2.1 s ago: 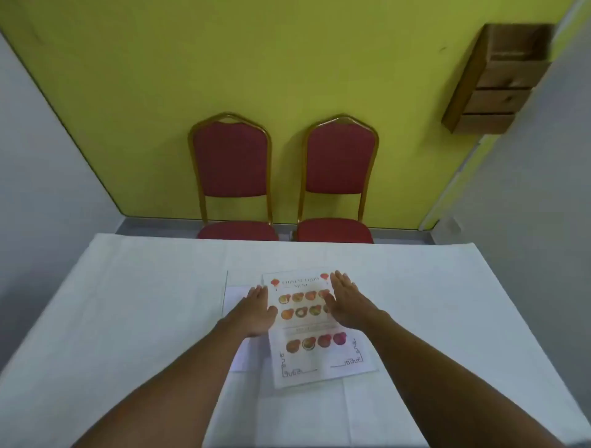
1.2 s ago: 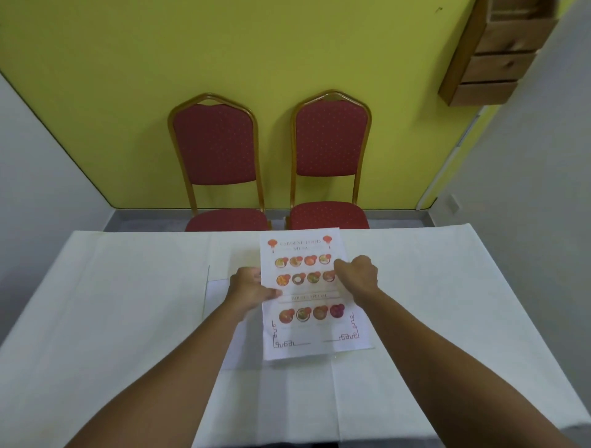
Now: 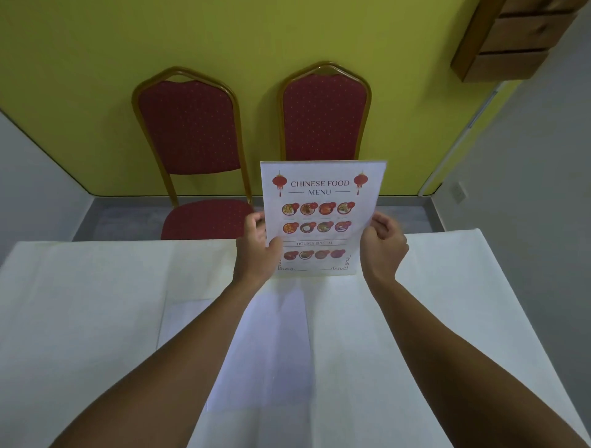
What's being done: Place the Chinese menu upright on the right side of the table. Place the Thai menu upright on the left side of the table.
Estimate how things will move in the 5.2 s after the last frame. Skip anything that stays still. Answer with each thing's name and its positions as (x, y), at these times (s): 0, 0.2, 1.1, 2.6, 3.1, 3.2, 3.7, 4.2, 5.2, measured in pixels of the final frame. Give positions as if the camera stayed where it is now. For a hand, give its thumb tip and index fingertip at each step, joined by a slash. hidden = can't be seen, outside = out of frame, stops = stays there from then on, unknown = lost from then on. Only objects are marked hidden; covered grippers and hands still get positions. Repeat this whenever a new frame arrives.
Thai food menu in clear stand: (242, 349) (242, 349) (242, 349) (242, 343) (243, 331) (240, 326) (210, 263) (203, 225) (222, 225)
left hand: (277, 238)/(267, 219) (283, 260)/(273, 234) (292, 267)/(276, 236) (240, 386)/(228, 341) (235, 398)/(228, 343) (220, 396)/(229, 346) (145, 310)/(145, 291) (126, 242)/(124, 232) (168, 256)/(161, 234)
right hand: (369, 226)/(371, 216) (354, 246)/(360, 233) (349, 263)/(354, 245) (291, 366)/(300, 331) (321, 326)/(311, 311) (316, 311)/(305, 299) (249, 300)/(250, 275) (244, 271)/(237, 246) (248, 269)/(252, 242)

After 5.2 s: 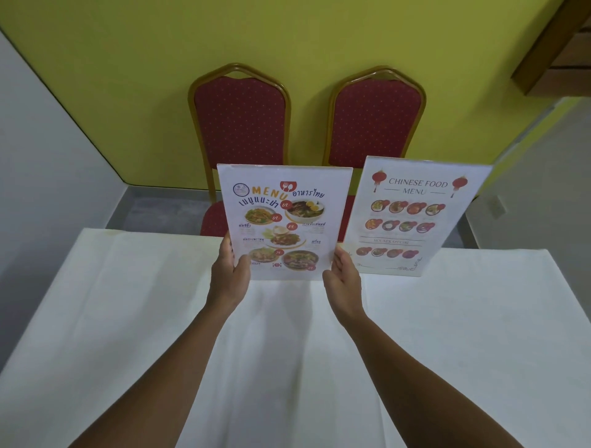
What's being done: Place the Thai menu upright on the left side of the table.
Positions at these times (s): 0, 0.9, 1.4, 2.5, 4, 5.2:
Thai food menu in clear stand: (284, 226) (278, 219) (279, 218) (159, 205) (123, 211) (129, 225)
left hand: (246, 255)/(237, 232) (245, 260)/(237, 239) (244, 264)/(228, 238) (119, 238)/(99, 211) (106, 260)/(72, 233) (111, 272)/(73, 252)
right hand: (323, 275)/(328, 247) (310, 275)/(319, 248) (308, 274)/(319, 245) (197, 257)/(205, 225) (156, 276)/(167, 240) (186, 285)/(191, 251)

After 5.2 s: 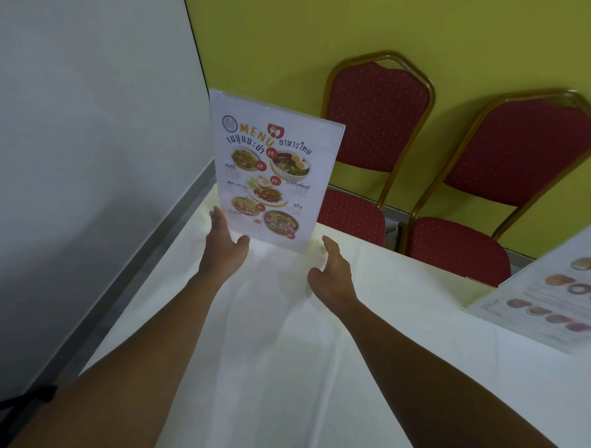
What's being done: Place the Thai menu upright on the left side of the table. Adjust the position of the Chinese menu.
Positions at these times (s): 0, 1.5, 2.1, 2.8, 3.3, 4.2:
Chinese food menu in clear stand: (559, 296) (538, 270) outside outside outside outside
left hand: (244, 237)/(216, 206) (554, 311)/(535, 265) outside outside outside outside
right hand: (313, 274)/(322, 240) outside outside outside outside outside

